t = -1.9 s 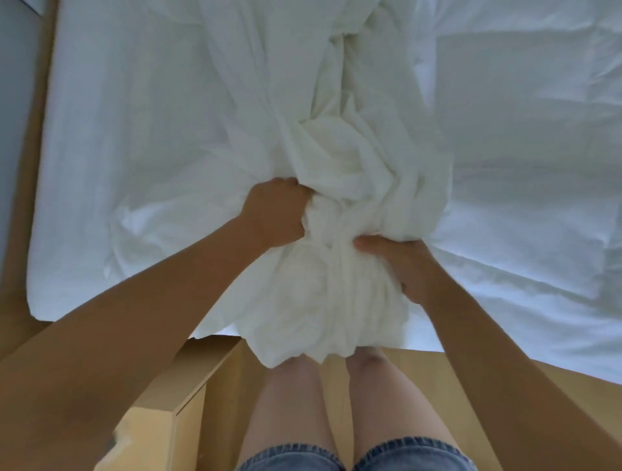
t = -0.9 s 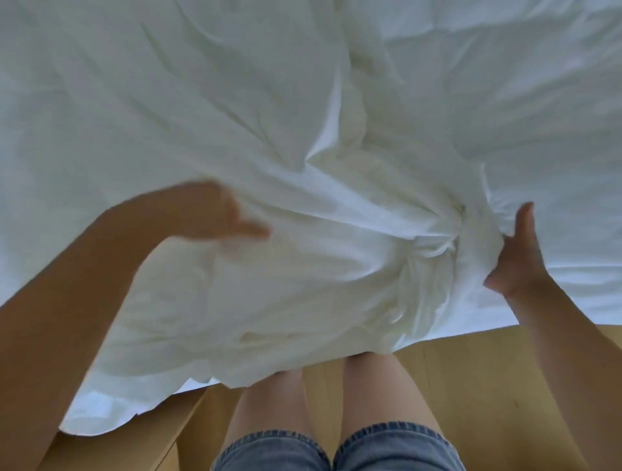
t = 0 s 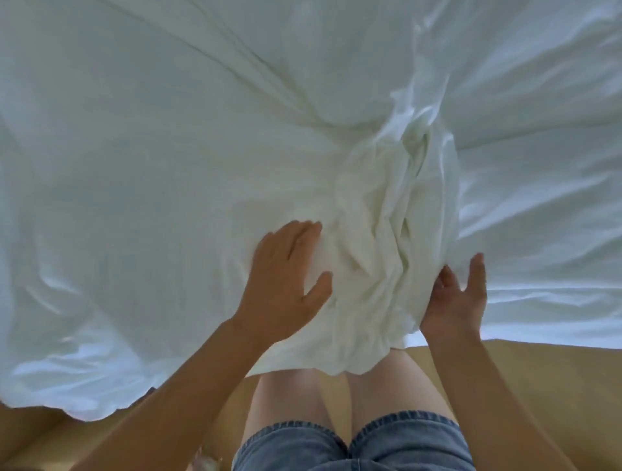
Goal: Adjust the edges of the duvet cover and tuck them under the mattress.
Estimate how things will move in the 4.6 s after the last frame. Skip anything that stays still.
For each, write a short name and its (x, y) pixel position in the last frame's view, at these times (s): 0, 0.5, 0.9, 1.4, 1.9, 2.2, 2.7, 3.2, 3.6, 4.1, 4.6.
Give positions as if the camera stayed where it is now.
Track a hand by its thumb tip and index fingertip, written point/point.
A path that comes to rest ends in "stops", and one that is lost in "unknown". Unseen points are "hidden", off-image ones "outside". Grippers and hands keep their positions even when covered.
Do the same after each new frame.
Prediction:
white duvet cover: (243, 185) (223, 199) (247, 207) (359, 201) (397, 76) (377, 93) (308, 133) (183, 211) (145, 224) (101, 251) (96, 240)
white quilted duvet: (544, 175) (497, 220) (589, 248) outside outside outside outside hidden hidden hidden hidden
left hand: (331, 273)/(313, 222) (263, 250)/(266, 238) (217, 264)/(223, 251) (322, 326)/(294, 294) outside (576, 113)/(524, 118) (434, 190)/(424, 172) (108, 352)/(102, 341) (96, 314)/(126, 335) (88, 355)/(105, 362) (114, 351)/(118, 367)
right hand: (467, 247)/(421, 245) (297, 302)/(292, 283) (409, 332)/(388, 316) (573, 245)/(529, 246) outside (599, 102)/(569, 111) (593, 82)/(598, 74) (202, 371)/(160, 318) (171, 321)/(162, 325) (96, 335)/(118, 338) (93, 341)/(98, 309)

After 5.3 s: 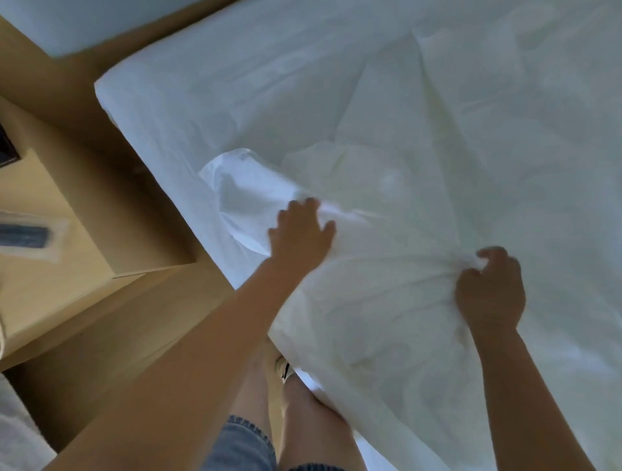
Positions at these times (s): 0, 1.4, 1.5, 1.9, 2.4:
white duvet cover: (437, 223) (423, 215) (424, 215) (431, 218) (447, 216)
left hand: (333, 220)/(316, 206) (301, 238)/(288, 260) (330, 267)/(309, 287) (331, 274)/(315, 291) (276, 211)/(270, 228)
right hand: (475, 269)/(481, 255) (317, 222)/(322, 227) (324, 224)/(330, 230) (334, 245)/(357, 252) (356, 239)/(374, 239)

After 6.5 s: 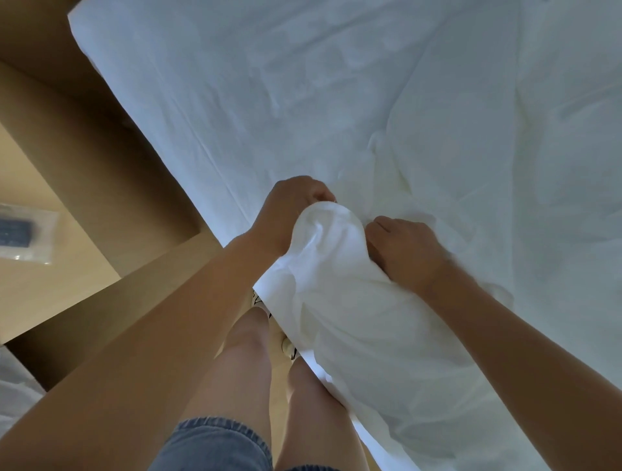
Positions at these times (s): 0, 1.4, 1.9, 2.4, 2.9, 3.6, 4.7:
white duvet cover: (476, 233) (467, 229) (507, 237) (520, 276) (509, 286) (511, 301) (327, 206)
left hand: (320, 207)/(331, 209) (307, 239)/(310, 247) (363, 229)/(344, 213) (351, 273)/(342, 259) (336, 307)/(311, 302) (287, 307)/(280, 305) (178, 223)/(170, 224)
right hand: (370, 233)/(382, 247) (330, 257)/(344, 236) (398, 232)/(422, 238) (373, 269)/(396, 273) (392, 303)/(405, 319) (320, 304)/(360, 320) (148, 175)/(183, 197)

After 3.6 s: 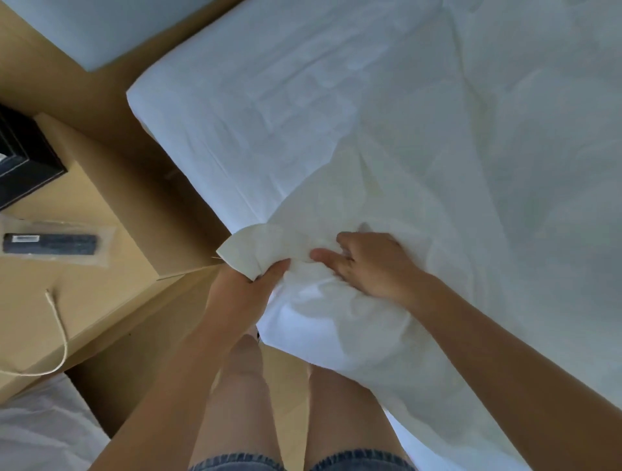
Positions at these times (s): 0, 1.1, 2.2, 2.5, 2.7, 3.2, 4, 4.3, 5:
white duvet cover: (466, 214) (306, 172) (440, 197) (449, 192) (455, 191) (473, 192) (510, 213) (494, 224) (516, 234)
left hand: (282, 254)/(275, 249) (200, 214)/(194, 216) (352, 152)/(325, 147) (352, 175)/(341, 186) (362, 165)/(356, 172) (375, 155)/(363, 166) (452, 211)/(427, 197) (450, 219)/(441, 182) (423, 223)/(407, 179)
right hand: (310, 249)/(347, 263) (176, 176)/(202, 189) (368, 165)/(407, 158) (372, 174)/(373, 171) (382, 177)/(390, 169) (419, 168)/(414, 172) (598, 247)/(609, 260) (528, 221)/(536, 243) (458, 192)/(498, 185)

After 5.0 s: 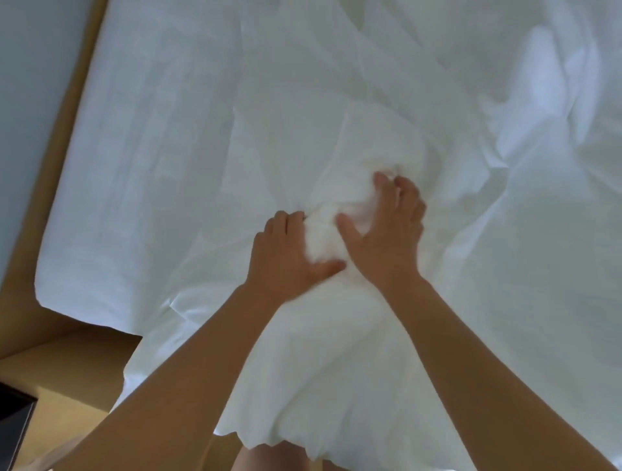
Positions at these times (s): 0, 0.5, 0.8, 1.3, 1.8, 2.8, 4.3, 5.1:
white duvet cover: (428, 214) (392, 233) (369, 242) (348, 246) (329, 250) (277, 219) (257, 263) (80, 269)
left hand: (337, 257)/(298, 221) (287, 262)/(257, 242) (268, 269)/(252, 262) (263, 242)/(258, 255) (231, 232)/(215, 254) (177, 175)/(161, 197) (174, 275)/(153, 294) (2, 282)/(8, 320)
right hand: (342, 214)/(379, 175) (298, 233)/(369, 226) (281, 244)/(337, 256) (303, 251)/(291, 269) (250, 234)/(248, 265) (210, 196)/(207, 234) (181, 261)/(220, 242) outside/(18, 218)

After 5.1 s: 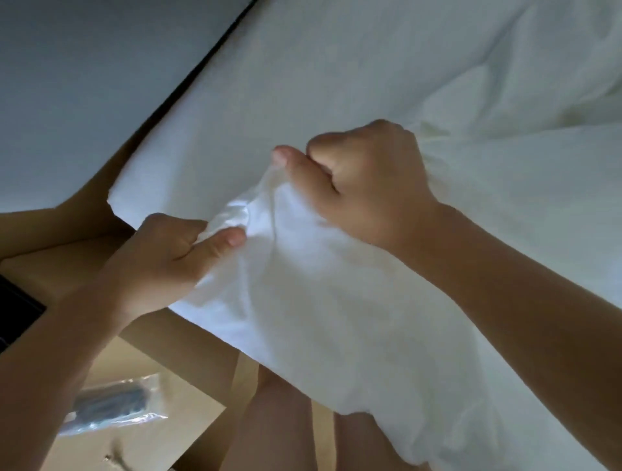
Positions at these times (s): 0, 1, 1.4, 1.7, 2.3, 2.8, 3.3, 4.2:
white duvet cover: (437, 301) (529, 349) (575, 403) outside outside outside outside outside
left hand: (236, 233)/(185, 270) (502, 445)/(470, 378) (522, 422)/(500, 415) outside outside outside outside outside
right hand: (282, 146)/(343, 175) (525, 444)/(533, 422) (576, 469)/(568, 461) outside outside outside outside outside

